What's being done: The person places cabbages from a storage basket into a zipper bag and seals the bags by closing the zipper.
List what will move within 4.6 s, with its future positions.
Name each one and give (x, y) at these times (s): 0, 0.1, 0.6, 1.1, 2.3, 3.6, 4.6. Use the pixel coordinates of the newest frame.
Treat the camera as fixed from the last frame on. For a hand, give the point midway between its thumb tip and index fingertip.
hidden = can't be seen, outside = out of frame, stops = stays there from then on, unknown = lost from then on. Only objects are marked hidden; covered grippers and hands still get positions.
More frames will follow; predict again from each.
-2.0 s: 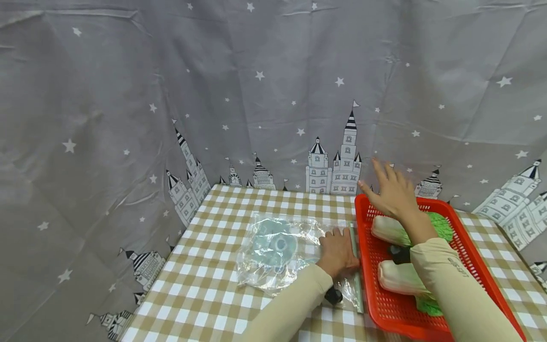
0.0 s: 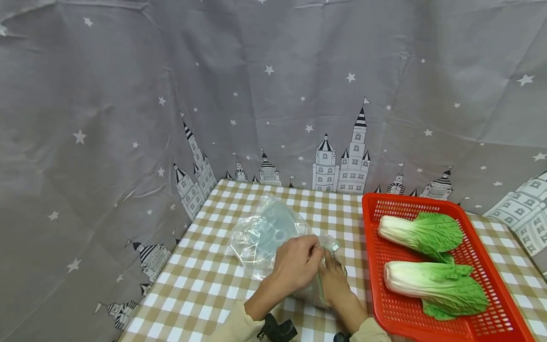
napa cabbage: (437, 285) (437, 285) (437, 285) (437, 285) (433, 279) (407, 249) (346, 251)
left hand: (304, 251) (305, 251) (303, 235) (304, 231) (299, 228) (307, 227) (311, 230)
right hand: (308, 272) (309, 271) (300, 266) (351, 273) (407, 281) (392, 250) (332, 248)

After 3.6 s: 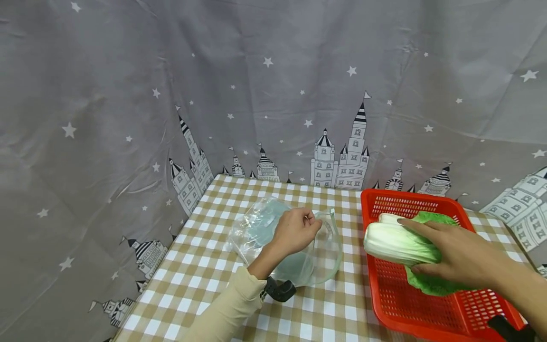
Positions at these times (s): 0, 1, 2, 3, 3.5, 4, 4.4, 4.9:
clear zipper bag: (285, 244) (285, 244) (276, 240) (287, 239) (288, 239) (288, 239) (304, 237) (318, 226)
napa cabbage: (415, 250) (353, 250) (320, 266) (322, 251) (321, 254) (318, 250) (316, 232) (315, 226)
left hand: (306, 224) (310, 228) (316, 228) (301, 211) (298, 210) (290, 210) (277, 198) (276, 183)
right hand: (392, 247) (332, 245) (316, 250) (340, 249) (337, 247) (331, 250) (347, 229) (363, 211)

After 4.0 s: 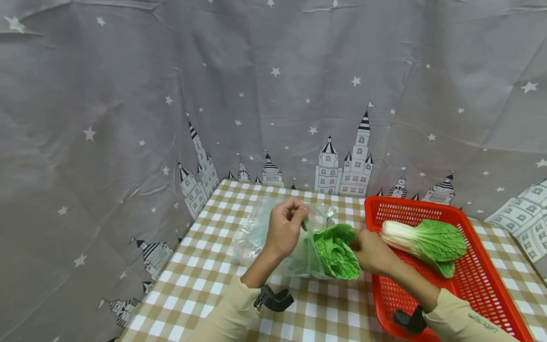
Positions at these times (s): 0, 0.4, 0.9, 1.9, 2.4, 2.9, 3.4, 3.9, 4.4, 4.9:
clear zipper bag: (292, 241) (308, 240) (322, 229) (332, 222) (345, 228) (352, 236) stops
napa cabbage: (322, 251) (320, 233) (319, 227) (315, 245) (319, 248) (319, 251) (320, 248) stops
napa cabbage: (426, 241) (426, 241) (426, 241) (426, 241) (424, 243) (420, 243) (431, 200) (425, 187) (396, 204) (375, 225)
left hand: (296, 213) (283, 201) (282, 186) (293, 177) (326, 178) (347, 190) (352, 192) (351, 189) (349, 187) (346, 183)
right hand: (335, 254) (350, 233) (366, 215) (373, 199) (391, 222) (399, 241) (414, 197) (413, 189) (380, 202) (368, 224)

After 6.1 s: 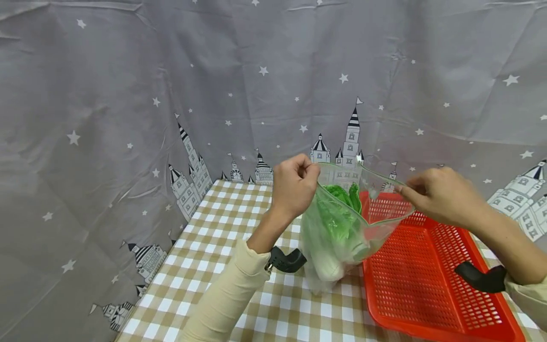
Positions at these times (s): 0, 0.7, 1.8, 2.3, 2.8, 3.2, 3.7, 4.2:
clear zipper bag: (342, 222) (330, 230) (333, 229) (329, 233) (327, 234) (328, 235) (318, 232) (305, 228)
napa cabbage: (321, 241) (316, 246) (312, 250) (307, 252) (305, 253) (304, 254) (297, 246) (284, 240)
napa cabbage: (343, 226) (330, 234) (325, 239) (322, 239) (318, 240) (318, 239) (312, 235) (303, 237)
left hand: (304, 174) (293, 196) (276, 171) (278, 181) (278, 183) (276, 183) (259, 178) (231, 181)
right hand: (392, 199) (344, 229) (396, 209) (313, 184) (280, 187) (279, 187) (312, 195) (369, 208)

